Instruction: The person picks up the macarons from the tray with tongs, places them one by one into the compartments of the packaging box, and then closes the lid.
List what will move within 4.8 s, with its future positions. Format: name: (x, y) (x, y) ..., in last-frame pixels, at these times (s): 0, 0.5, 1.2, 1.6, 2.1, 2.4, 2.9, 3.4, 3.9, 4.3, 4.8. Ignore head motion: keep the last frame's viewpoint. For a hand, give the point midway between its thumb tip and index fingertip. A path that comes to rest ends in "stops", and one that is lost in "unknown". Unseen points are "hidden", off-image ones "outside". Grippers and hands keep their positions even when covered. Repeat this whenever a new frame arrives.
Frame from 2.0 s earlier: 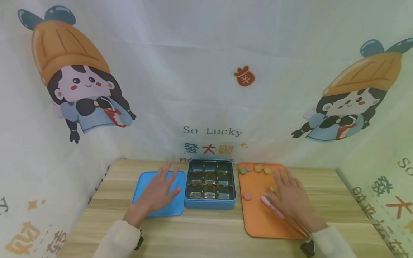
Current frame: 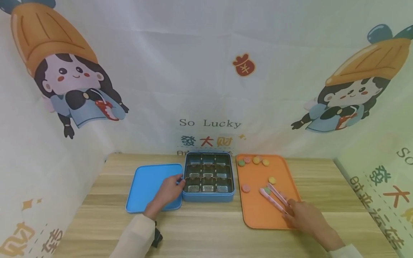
pink tongs: (277, 200) (279, 201) (278, 200) (277, 191) (259, 175) (250, 171) (238, 164) (235, 165) stops
green macaron: (267, 191) (267, 191) (268, 190) (268, 181) (251, 165) (242, 161) (231, 156) (226, 158) (224, 159) (223, 160) (222, 162)
right hand: (276, 208) (277, 209) (277, 207) (276, 199) (258, 184) (250, 180) (239, 174) (235, 174) stops

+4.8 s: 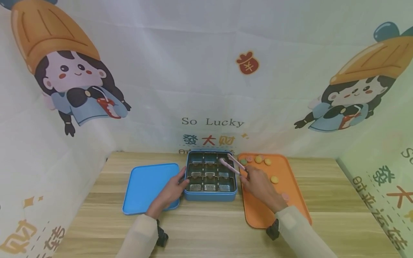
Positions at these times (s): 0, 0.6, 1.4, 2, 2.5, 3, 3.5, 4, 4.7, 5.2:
pink tongs: (234, 165) (248, 160) (251, 170) (253, 169) (250, 163) (237, 163) (225, 164) (222, 165) (226, 163) (242, 159)
green macaron: (243, 161) (243, 161) (243, 161) (246, 161) (243, 155) (230, 155) (217, 156) (212, 157) (210, 163) (210, 163)
right hand: (235, 171) (244, 164) (249, 175) (249, 174) (245, 168) unknown

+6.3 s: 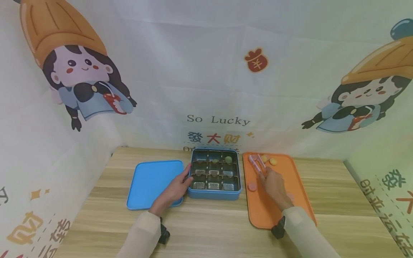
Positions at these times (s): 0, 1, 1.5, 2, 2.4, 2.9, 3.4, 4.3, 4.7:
pink tongs: (259, 166) (254, 160) (244, 157) (232, 157) (220, 161) (213, 161) (212, 163) stops
pink macaron: (254, 158) (248, 151) (238, 148) (226, 149) (213, 152) (206, 153) (203, 155) (202, 156) (199, 161)
right hand: (254, 172) (248, 166) (240, 164) (229, 165) (219, 164) (213, 164) stops

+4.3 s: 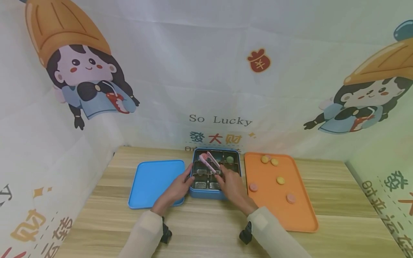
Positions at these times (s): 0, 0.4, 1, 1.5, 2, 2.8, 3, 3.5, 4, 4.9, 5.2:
pink tongs: (212, 163) (211, 163) (237, 152) (250, 156) (261, 161) (271, 167) (271, 167) (268, 165) (255, 162) (216, 168) (214, 170)
yellow macaron: (265, 159) (265, 159) (265, 159) (265, 159) (265, 159) (265, 159) (265, 159) (262, 157) (247, 152) (207, 160) (204, 162)
right hand: (212, 167) (213, 166) (234, 159) (246, 160) (256, 164) (266, 172) (266, 172) (264, 170) (249, 165) (218, 170) (215, 172)

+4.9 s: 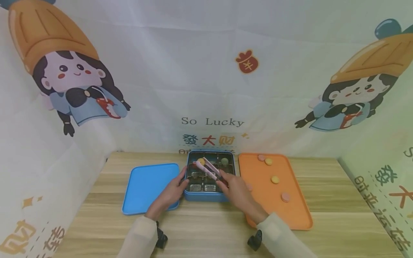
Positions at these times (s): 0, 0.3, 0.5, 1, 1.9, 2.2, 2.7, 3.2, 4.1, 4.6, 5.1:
pink tongs: (210, 170) (209, 172) (207, 173) (206, 174) (233, 161) (249, 161) (267, 162) (274, 167) (271, 166) (264, 165) (254, 165)
yellow macaron: (201, 162) (198, 164) (197, 166) (196, 174) stops
yellow macaron: (268, 161) (268, 161) (268, 161) (268, 161) (268, 161) (268, 161) (268, 161) (268, 161) (266, 158) (258, 157) (246, 157)
right hand: (213, 172) (210, 174) (209, 175) (208, 176) (231, 167) (244, 165) (261, 168) (268, 175) (266, 175) (260, 174) (250, 171)

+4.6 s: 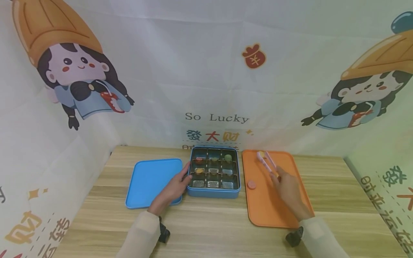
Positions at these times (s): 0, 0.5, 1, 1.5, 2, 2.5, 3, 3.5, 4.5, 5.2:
pink tongs: (268, 163) (258, 163) (251, 164) (239, 166) (230, 170) (226, 171) (225, 172) (224, 172) (249, 161) (270, 162)
yellow macaron: (262, 155) (250, 154) (243, 155) (229, 159) (220, 163) (216, 165) (215, 165) (213, 167) (214, 171) (214, 171)
right hand: (264, 172) (254, 169) (248, 172) (238, 172) (230, 174) (227, 175) (226, 175) (226, 175) (246, 166) (263, 168)

